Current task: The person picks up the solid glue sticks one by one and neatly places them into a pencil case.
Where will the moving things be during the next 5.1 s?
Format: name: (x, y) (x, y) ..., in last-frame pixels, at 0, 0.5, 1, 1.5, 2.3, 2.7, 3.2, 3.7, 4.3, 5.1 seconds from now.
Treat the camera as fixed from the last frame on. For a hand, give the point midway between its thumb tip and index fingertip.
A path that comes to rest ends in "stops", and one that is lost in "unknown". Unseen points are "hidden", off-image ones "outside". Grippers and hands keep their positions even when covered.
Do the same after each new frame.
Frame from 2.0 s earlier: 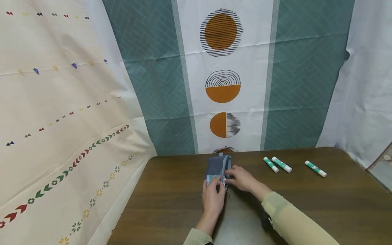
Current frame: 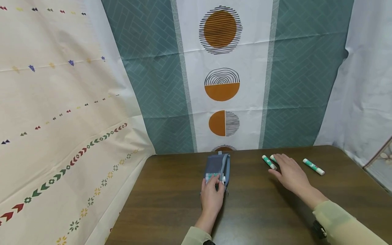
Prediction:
green and white glue stick: (276, 161) (276, 161) (276, 161) (276, 161) (281, 162) (281, 162) (281, 161) (279, 159) (273, 157) (260, 157)
right hand: (270, 164) (281, 165) (287, 167) (287, 168) (288, 170) (289, 170) (289, 169) (287, 166) (281, 163) (268, 162)

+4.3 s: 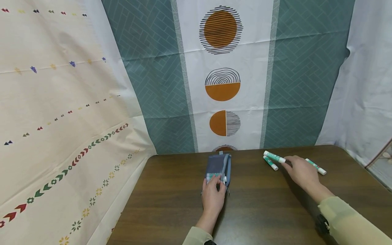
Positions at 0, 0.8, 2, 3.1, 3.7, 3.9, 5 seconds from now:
green and white glue stick: (274, 157) (261, 157) (238, 164) (223, 170) (219, 170) (218, 170) (216, 171)
right hand: (283, 163) (269, 162) (245, 168) (230, 171) (226, 171) stops

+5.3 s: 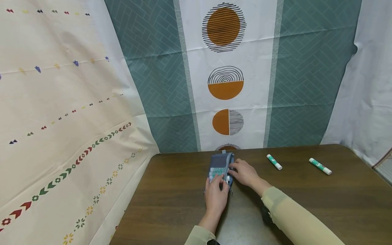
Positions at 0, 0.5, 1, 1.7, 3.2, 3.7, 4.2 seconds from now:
right hand: (227, 171) (229, 170) (235, 168) (251, 163) (278, 164) stops

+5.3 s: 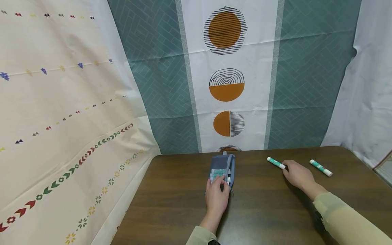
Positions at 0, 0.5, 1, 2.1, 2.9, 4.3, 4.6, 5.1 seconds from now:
green and white glue stick: (276, 163) (276, 163) (277, 164) (275, 163) (266, 162) (238, 164) (234, 165) (229, 166)
right hand: (283, 169) (283, 169) (284, 169) (284, 167) (273, 167) (243, 165) (240, 165) (234, 166)

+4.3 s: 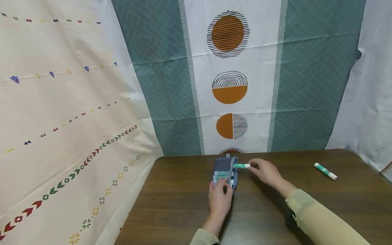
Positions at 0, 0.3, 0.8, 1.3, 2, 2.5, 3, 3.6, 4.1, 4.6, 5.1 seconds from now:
green and white glue stick: (241, 166) (237, 167) (232, 168) (226, 169) stops
right hand: (246, 168) (243, 168) (237, 169) (232, 169) (232, 170) (232, 170) (233, 171) (239, 176) (249, 178) (263, 176) (279, 173)

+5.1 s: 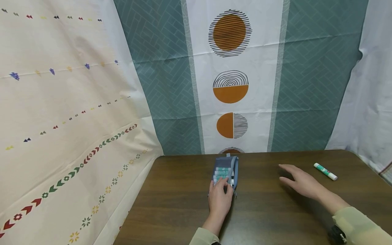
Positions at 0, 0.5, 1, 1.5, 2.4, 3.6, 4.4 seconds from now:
right hand: (279, 173) (294, 170) (308, 169) (321, 170) (327, 175) unknown

